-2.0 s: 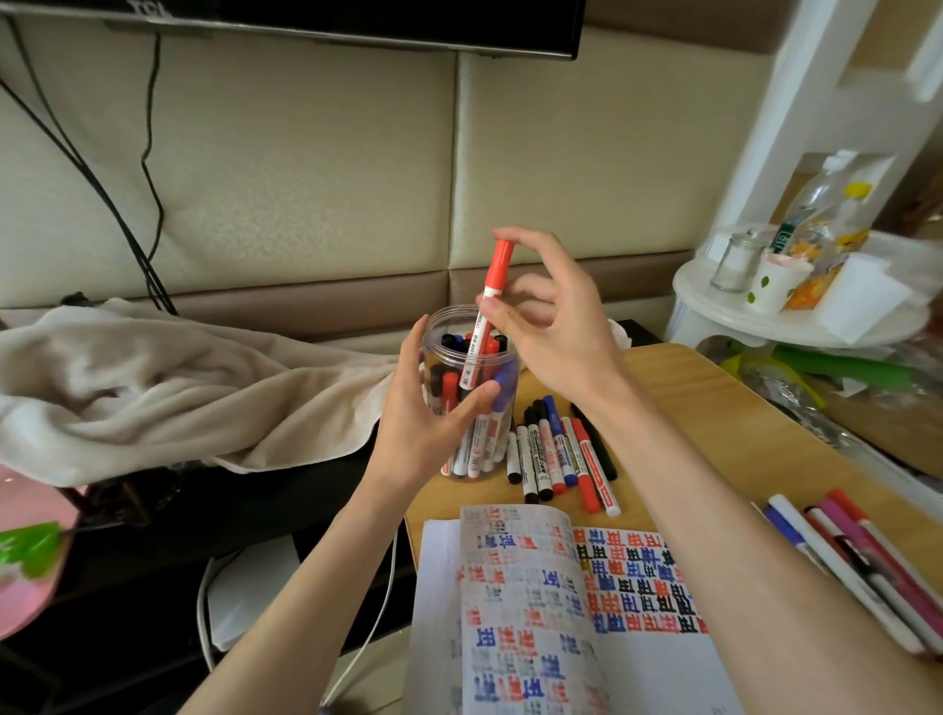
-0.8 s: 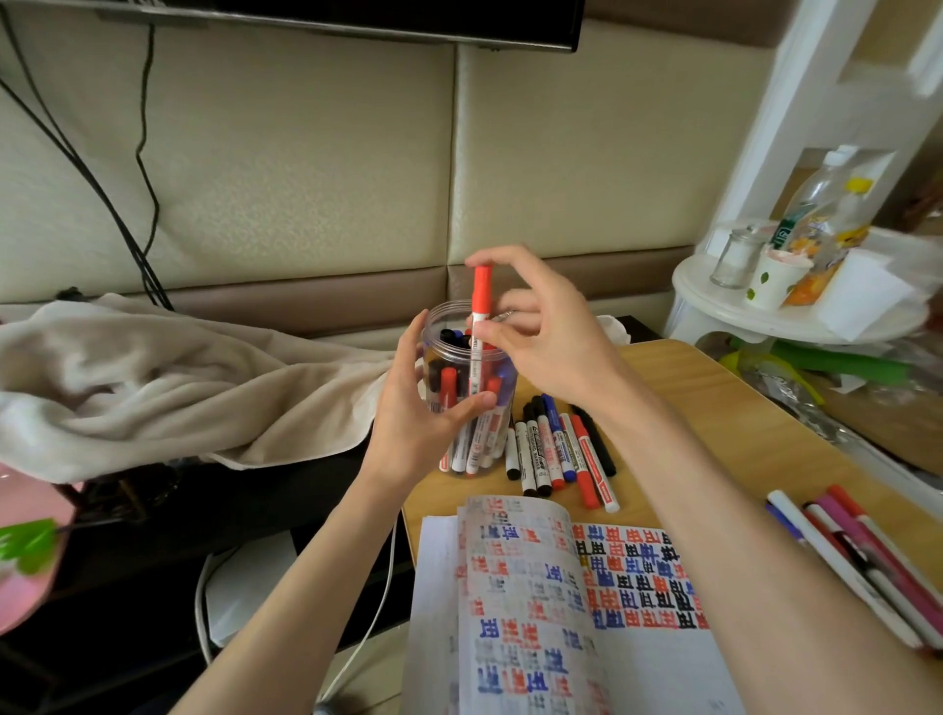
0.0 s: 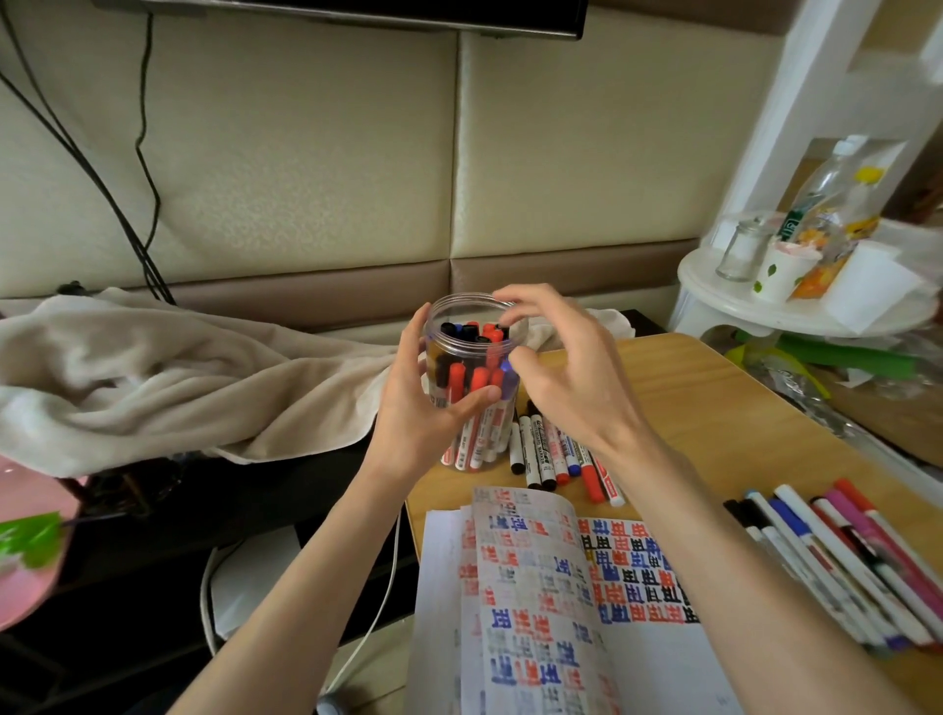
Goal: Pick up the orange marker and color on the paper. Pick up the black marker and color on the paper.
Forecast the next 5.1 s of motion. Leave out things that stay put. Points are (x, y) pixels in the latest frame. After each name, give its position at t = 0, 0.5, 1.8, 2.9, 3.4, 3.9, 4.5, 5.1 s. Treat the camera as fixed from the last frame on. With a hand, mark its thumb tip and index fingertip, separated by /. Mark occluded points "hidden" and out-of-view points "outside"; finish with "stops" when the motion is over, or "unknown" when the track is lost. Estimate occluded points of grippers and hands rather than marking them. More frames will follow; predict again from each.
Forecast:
all-black marker: (601, 431) (601, 431) (717, 478) (878, 598) (844, 599) (847, 602) stops
left hand: (503, 394)/(429, 309) (593, 442)/(597, 415) (631, 522)/(606, 457) (634, 569)/(632, 554) (630, 582)/(624, 557) stops
right hand: (518, 347)/(501, 294) (639, 453)/(636, 425) (776, 464)/(763, 463) (778, 572)/(775, 580) (752, 591)/(752, 589) (753, 594)/(756, 590) (754, 598)/(756, 594) (754, 600)/(761, 596)

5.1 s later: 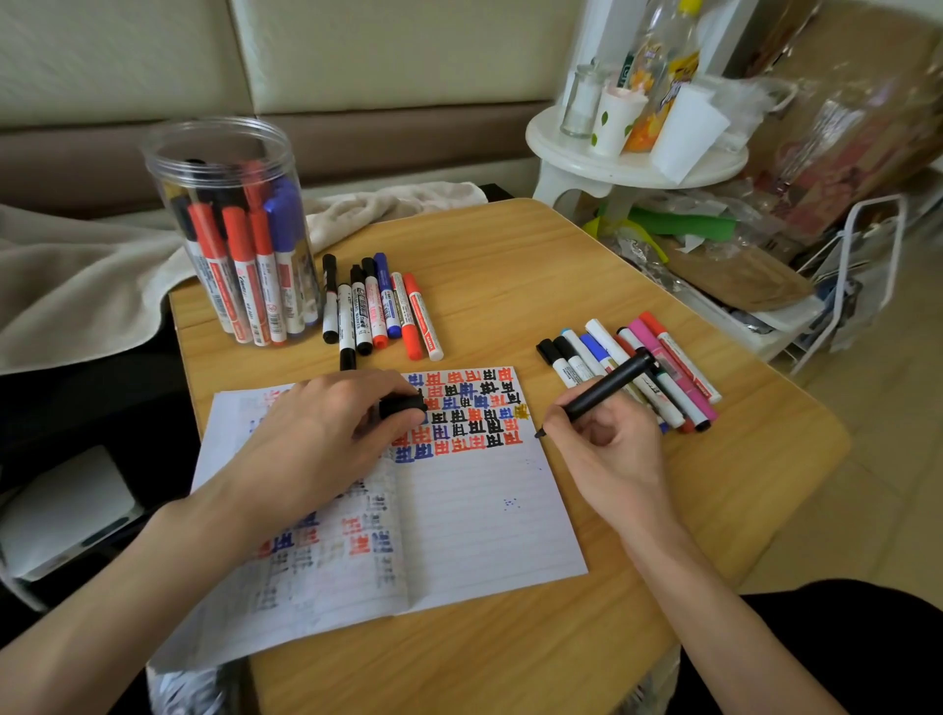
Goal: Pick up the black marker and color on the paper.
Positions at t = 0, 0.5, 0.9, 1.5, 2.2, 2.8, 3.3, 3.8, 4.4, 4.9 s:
all-black marker: (598, 392) (594, 393) (593, 393) (594, 396) (596, 393) (553, 389) (494, 383) (491, 392) (487, 393) (570, 379)
left hand: (422, 413)/(422, 400) (422, 413)/(421, 398) (421, 414)/(422, 400) (421, 414)/(421, 399) (421, 412)/(422, 399) (447, 438)/(455, 394) (441, 418)/(449, 393) (440, 408)/(449, 387) (434, 402)/(447, 393) (460, 395)/(464, 336)
right hand: (547, 416)/(549, 410) (543, 412)/(540, 408) (542, 414)/(539, 408) (545, 414)/(542, 412) (544, 419)/(548, 414) (520, 400)/(510, 393) (520, 403)/(512, 386) (511, 419)/(502, 392) (497, 424)/(490, 397) (556, 394)/(582, 388)

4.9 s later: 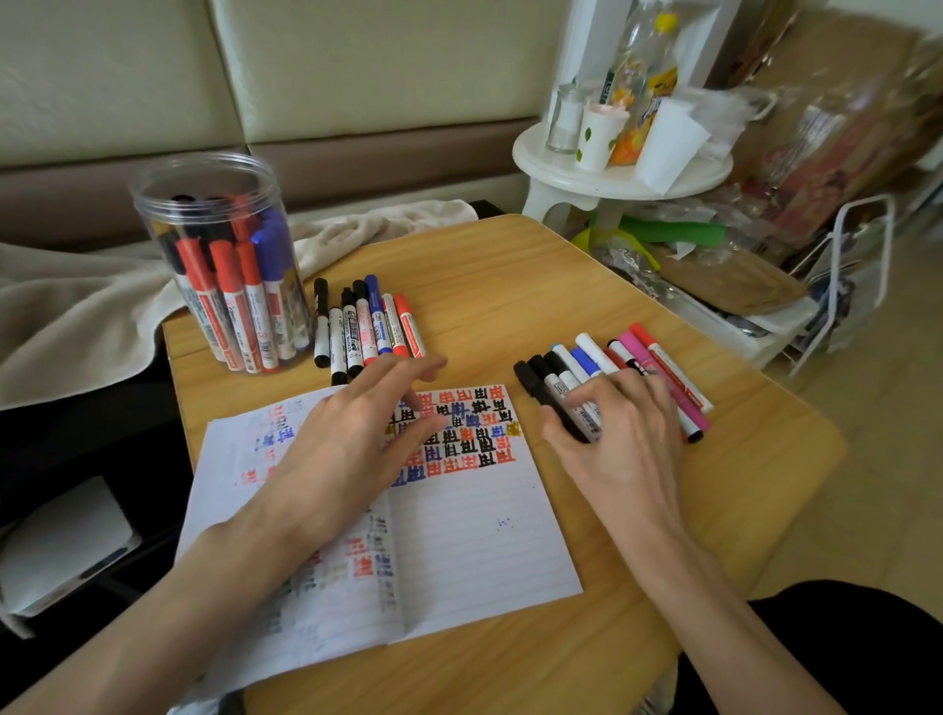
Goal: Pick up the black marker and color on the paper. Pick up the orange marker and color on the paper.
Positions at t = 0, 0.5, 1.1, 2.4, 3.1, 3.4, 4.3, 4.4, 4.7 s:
orange-capped white marker: (411, 327) (411, 327) (405, 329) (518, 381) (604, 363) (592, 402) (578, 416) stops
left hand: (449, 418)/(452, 358) (395, 383)/(405, 358) (339, 377)/(359, 352) (458, 403)/(463, 429) (406, 407)/(417, 410) (408, 424)/(417, 420) stops
right hand: (547, 411)/(574, 403) (485, 393)/(504, 383) (422, 357)/(448, 351) (508, 384)/(494, 385) (585, 359)/(573, 369) (558, 401)/(555, 400) (542, 419)/(543, 428) stops

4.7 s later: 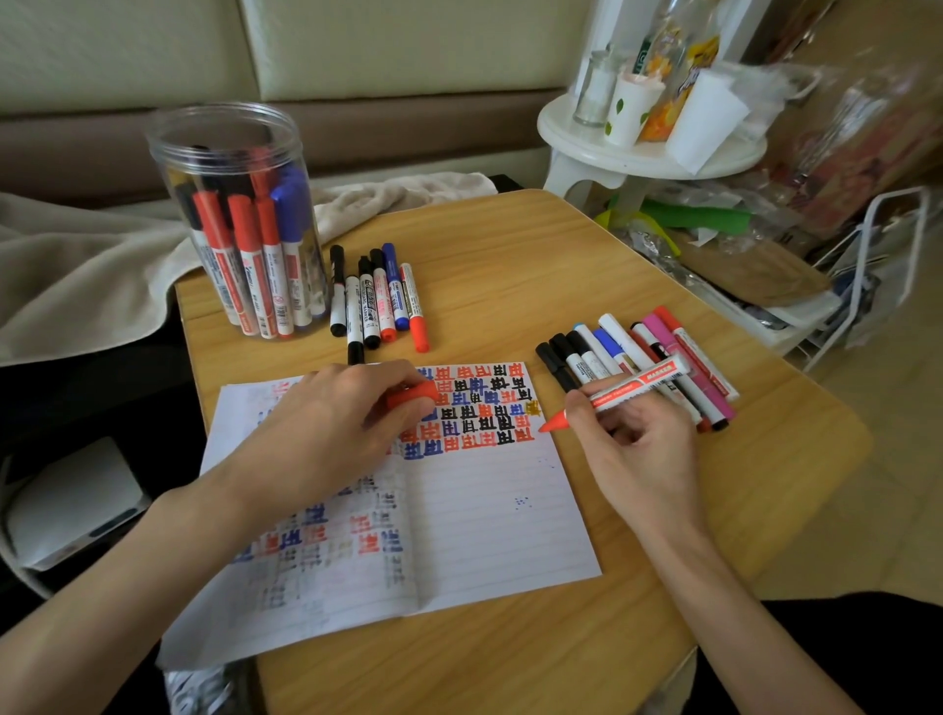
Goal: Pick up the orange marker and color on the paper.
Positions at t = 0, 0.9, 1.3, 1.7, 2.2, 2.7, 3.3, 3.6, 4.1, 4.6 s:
orange-capped white marker: (614, 394) (618, 392) (612, 394) (611, 395) (615, 393) (618, 393) (623, 384) (584, 378) (523, 394) (496, 399)
left hand: (434, 400)/(435, 395) (434, 403)/(437, 393) (434, 402)/(435, 394) (434, 402)/(434, 395) (434, 402)/(431, 396) (435, 404)/(432, 396) (433, 408)/(453, 378) (448, 413)/(446, 386) (455, 413)/(456, 391) (437, 395)/(456, 378)
right hand: (568, 399)/(571, 409) (571, 400)/(578, 411) (565, 398)/(566, 406) (564, 400)/(564, 404) (568, 400)/(567, 409) (571, 399)/(570, 407) (570, 391)/(582, 373) (541, 391)/(551, 372) (520, 401)/(514, 374) (520, 416)/(514, 385)

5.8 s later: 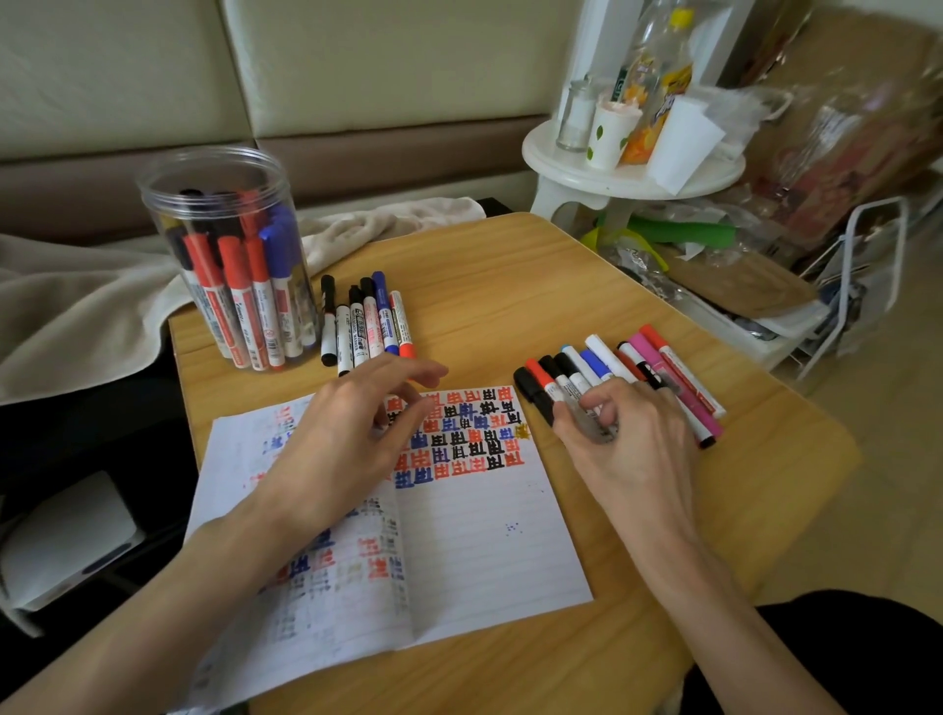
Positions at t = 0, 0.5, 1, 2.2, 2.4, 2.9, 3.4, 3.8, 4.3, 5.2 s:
orange-capped white marker: (567, 401) (531, 409) stops
orange-capped white marker: (402, 324) (402, 324) (403, 327) (531, 386) (604, 358) (601, 404) (599, 411) (594, 410) (597, 411) (589, 418)
left hand: (430, 403)/(445, 366) (364, 383)/(386, 358) (349, 386)/(364, 351) (473, 410)/(458, 441) (452, 415)/(447, 446) (419, 472)/(404, 438) (419, 469)/(404, 437) (415, 460)/(397, 451) stops
right hand: (560, 405)/(585, 408) (441, 389)/(465, 368) (410, 342)/(427, 360) (518, 370)/(508, 416) (585, 345)/(568, 374) (569, 401)/(568, 401) (570, 408)/(567, 407) (563, 411)/(561, 412) (566, 412)/(566, 413) (556, 423)/(559, 427)

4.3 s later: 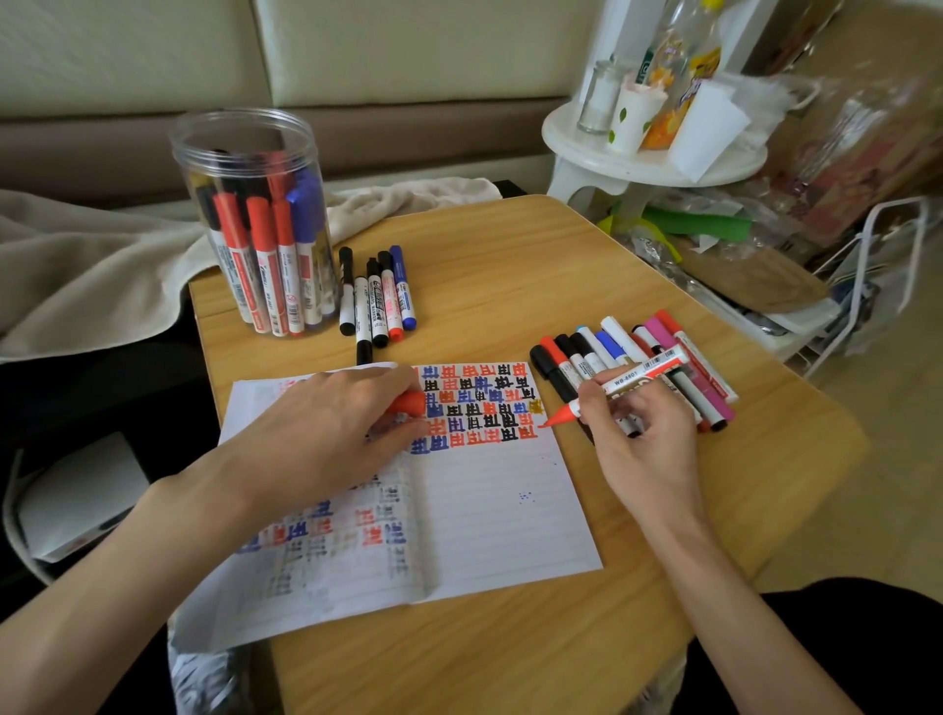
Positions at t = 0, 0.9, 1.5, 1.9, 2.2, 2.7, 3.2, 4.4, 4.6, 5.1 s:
orange-capped white marker: (614, 386) (607, 392) (612, 388) (608, 389) (617, 387) (615, 390) (619, 387) (543, 391) (526, 396) (506, 394)
left hand: (434, 428)/(417, 419) (432, 424)/(411, 420) (432, 424)/(409, 419) (431, 424)/(409, 419) (432, 425)/(412, 420) (430, 425)/(414, 420) (432, 425)/(412, 420) (463, 418)/(467, 399) (457, 412)/(464, 396) (442, 394)/(465, 377)
right hand: (582, 388)/(582, 389) (572, 398)/(575, 402) (578, 389)/(579, 395) (573, 391)/(574, 400) (578, 390)/(582, 396) (578, 396)/(579, 402) (579, 391)/(582, 397) (539, 400)/(538, 382) (524, 414)/(524, 376) (517, 416)/(514, 385)

